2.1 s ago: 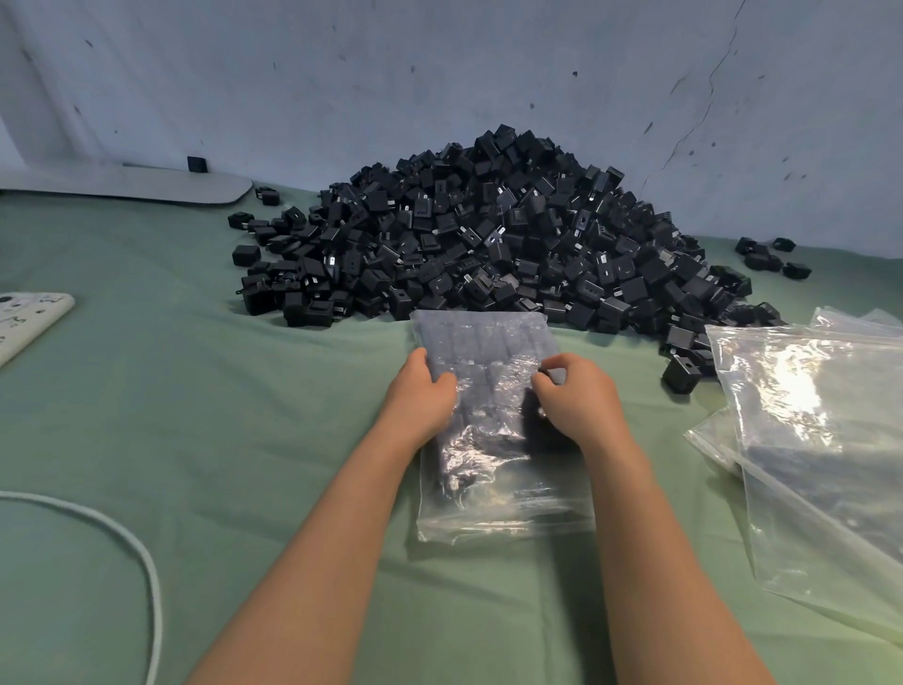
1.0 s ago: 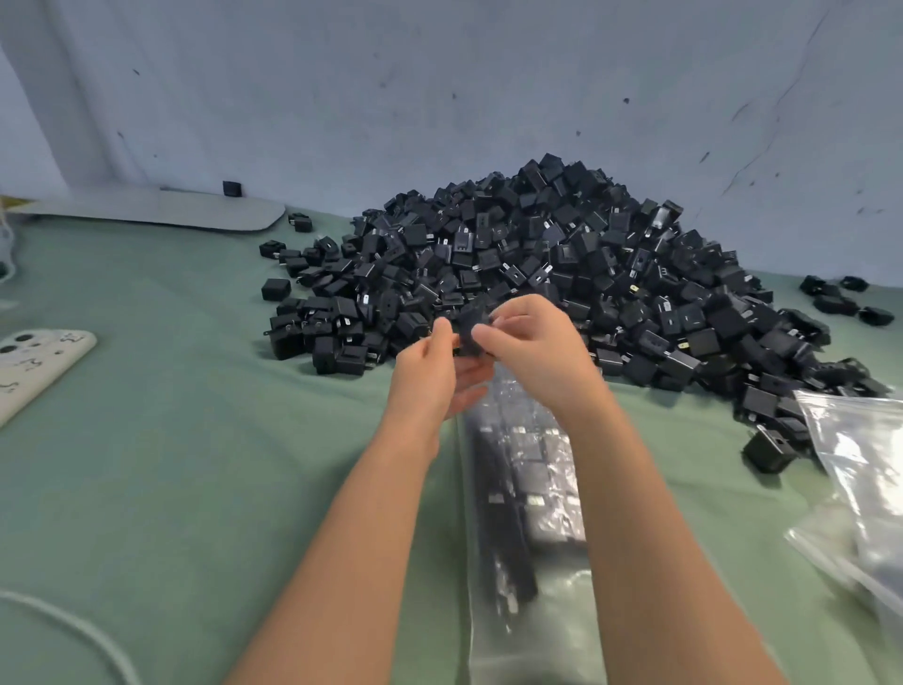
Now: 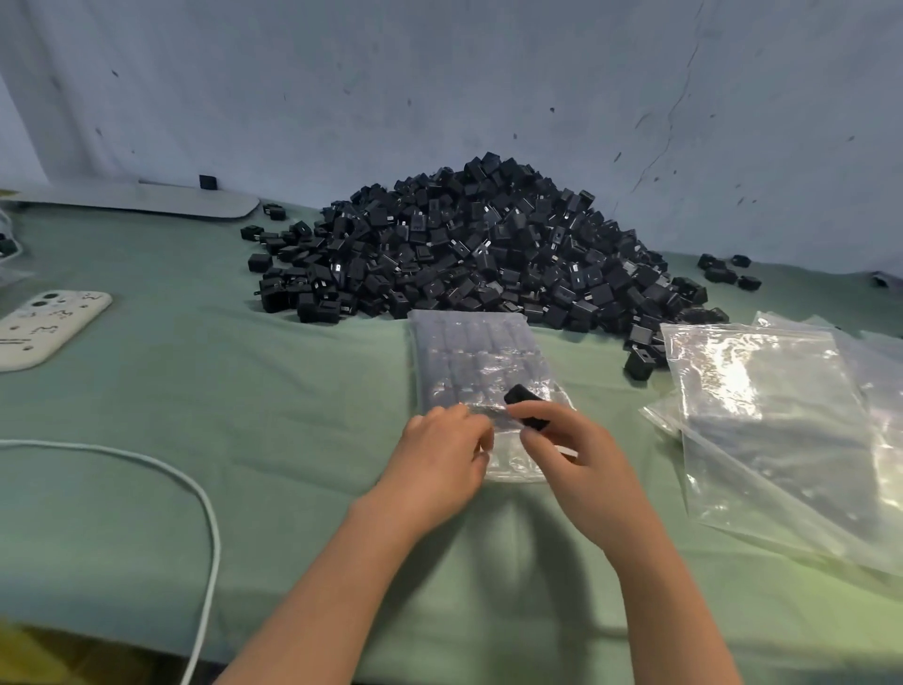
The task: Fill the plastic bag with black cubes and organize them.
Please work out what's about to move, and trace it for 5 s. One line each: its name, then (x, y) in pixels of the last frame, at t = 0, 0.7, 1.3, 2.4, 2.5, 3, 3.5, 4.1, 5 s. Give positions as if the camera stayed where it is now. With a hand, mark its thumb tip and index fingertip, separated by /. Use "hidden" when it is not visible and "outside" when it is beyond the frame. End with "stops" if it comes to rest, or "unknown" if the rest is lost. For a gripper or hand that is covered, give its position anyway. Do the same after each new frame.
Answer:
black cube charger: (526, 405) (501, 446) (497, 448) hidden hidden hidden hidden hidden hidden
black cube charger: hidden hidden hidden hidden hidden hidden hidden (399, 328) (531, 461)
left hand: (492, 441)/(495, 431) (438, 406)/(424, 379) (444, 416)/(433, 388) (453, 428)/(444, 385) (451, 403)/(444, 370) (381, 316)/(386, 309) (380, 318)/(383, 313) (391, 321)/(396, 306) (508, 445)/(508, 426)
right hand: (518, 431)/(498, 412) (499, 472)/(472, 457) (483, 441)/(488, 437) (496, 454)/(496, 468) (508, 417)/(508, 449) (392, 322)/(386, 306) (391, 312)/(392, 303) (422, 332)/(400, 335) (536, 481)/(505, 481)

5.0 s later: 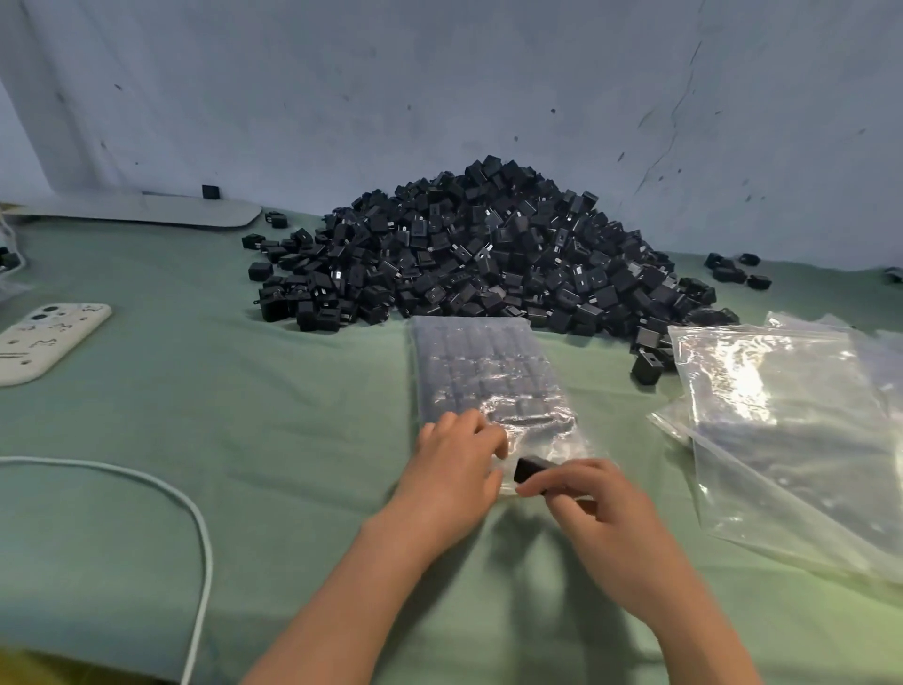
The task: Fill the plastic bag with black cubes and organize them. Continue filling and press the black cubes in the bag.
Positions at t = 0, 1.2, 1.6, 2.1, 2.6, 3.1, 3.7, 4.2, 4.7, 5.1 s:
black cube charger: (535, 473) (523, 462) (528, 462) (524, 455) (526, 452) (521, 456) (529, 452) hidden hidden hidden
left hand: (511, 455)/(511, 435) (459, 418)/(435, 382) (476, 421)/(440, 379) (467, 420)/(438, 379) (475, 426)/(437, 379) (474, 425)/(437, 377) (481, 429)/(443, 380) (480, 432)/(443, 381) (484, 422)/(443, 369) (494, 427)/(444, 369)
right hand: (541, 494)/(507, 495) (519, 463)/(531, 451) (507, 452)/(533, 449) (507, 443)/(523, 450) (510, 445)/(528, 450) (503, 444)/(527, 444) (511, 438)/(525, 447) (533, 465)/(535, 487) (512, 405)/(507, 393) (503, 414)/(498, 405)

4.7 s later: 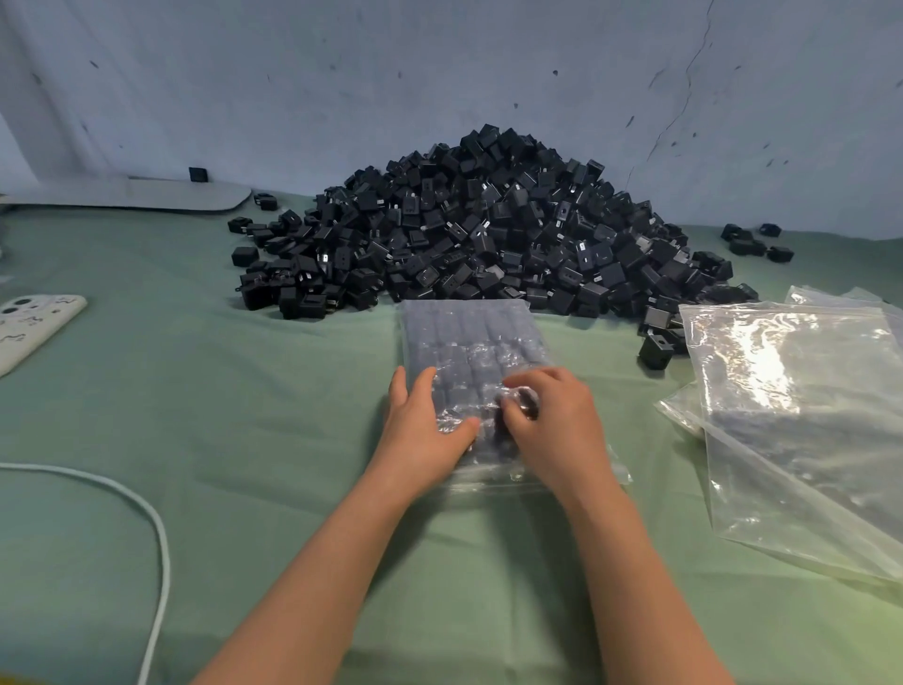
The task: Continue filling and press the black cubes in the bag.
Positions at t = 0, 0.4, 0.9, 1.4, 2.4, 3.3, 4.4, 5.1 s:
black cube charger: hidden hidden hidden hidden hidden (373, 290) (382, 336) (558, 443)
left hand: (475, 415)/(431, 358) (485, 420)/(432, 358) (465, 413)/(414, 358) (463, 414)/(409, 359) (466, 418)/(421, 364) (360, 303)/(362, 299) (372, 328)/(383, 338) (521, 449)/(521, 427)
right hand: (505, 396)/(501, 383) (496, 406)/(491, 396) (539, 402)/(544, 388) (530, 411)/(540, 387) (524, 423)/(535, 393) (365, 292)/(360, 277) (379, 349)/(370, 330) (548, 468)/(533, 444)

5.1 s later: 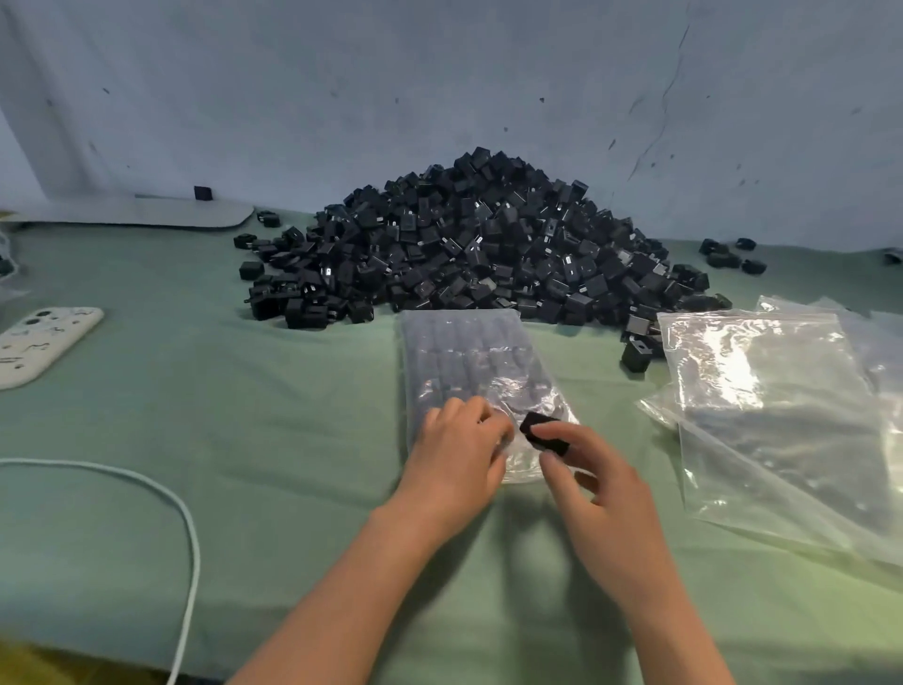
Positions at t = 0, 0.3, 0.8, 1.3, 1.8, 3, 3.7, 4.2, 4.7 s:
black cube charger: (545, 432) (536, 431) (531, 447) (528, 447) hidden hidden hidden hidden hidden
black cube charger: hidden hidden hidden hidden hidden hidden hidden (402, 292) (410, 315)
left hand: (513, 442)/(513, 422) (512, 407)/(513, 406) (509, 436)/(516, 434) (509, 442)/(522, 435) (532, 463)/(541, 445) (450, 417)/(417, 370) (394, 307)/(384, 298) (377, 301)/(377, 301) (403, 309)/(414, 296)
right hand: (536, 455)/(523, 433) (513, 463)/(504, 424) (518, 472)/(507, 449) (517, 466)/(508, 439) (566, 456)/(545, 456) (532, 409)/(522, 398) (414, 306)/(410, 298) (398, 291)/(392, 280) (442, 337)/(416, 338)

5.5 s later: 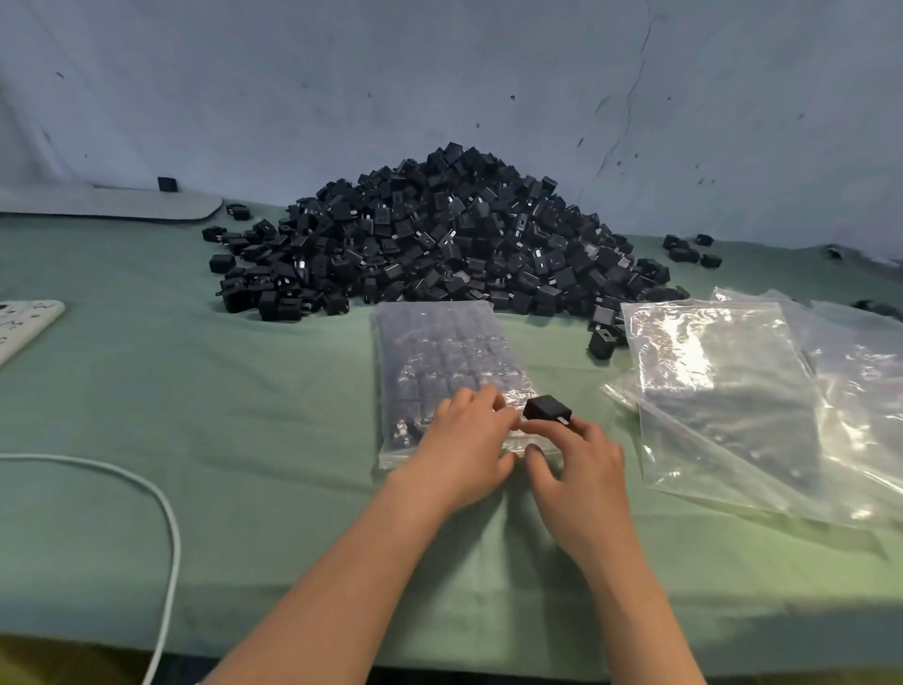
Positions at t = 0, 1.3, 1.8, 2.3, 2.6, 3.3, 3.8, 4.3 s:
black cube charger: (546, 411) (534, 425) (541, 436) (543, 430) (544, 431) (528, 438) hidden hidden
left hand: (516, 440)/(519, 412) (512, 398)/(507, 401) (515, 413)/(510, 413) (518, 407)/(515, 404) (505, 411)/(521, 398) (514, 422)/(521, 409) (533, 426)/(534, 409) (520, 411)/(530, 396)
right hand: (527, 449)/(515, 421) (513, 456)/(511, 409) (508, 457)/(511, 418) (510, 455)/(517, 410) (509, 454)/(524, 406) (542, 447)/(536, 432) (548, 431)/(549, 406) (549, 424)/(549, 408)

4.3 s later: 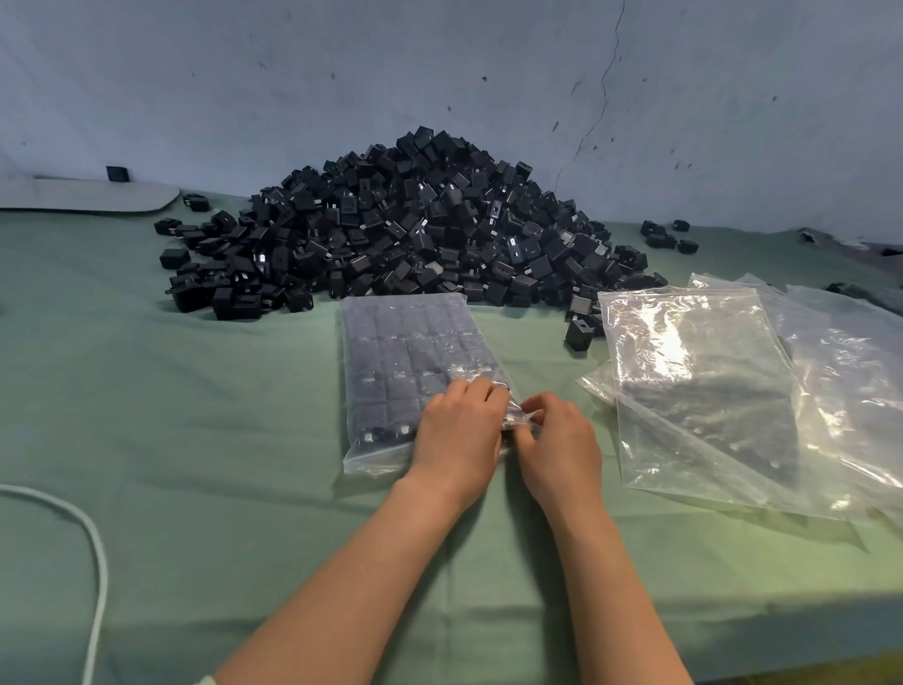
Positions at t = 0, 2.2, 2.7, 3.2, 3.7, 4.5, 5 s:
black cube charger: hidden hidden hidden hidden (350, 290) (379, 335) (487, 373)

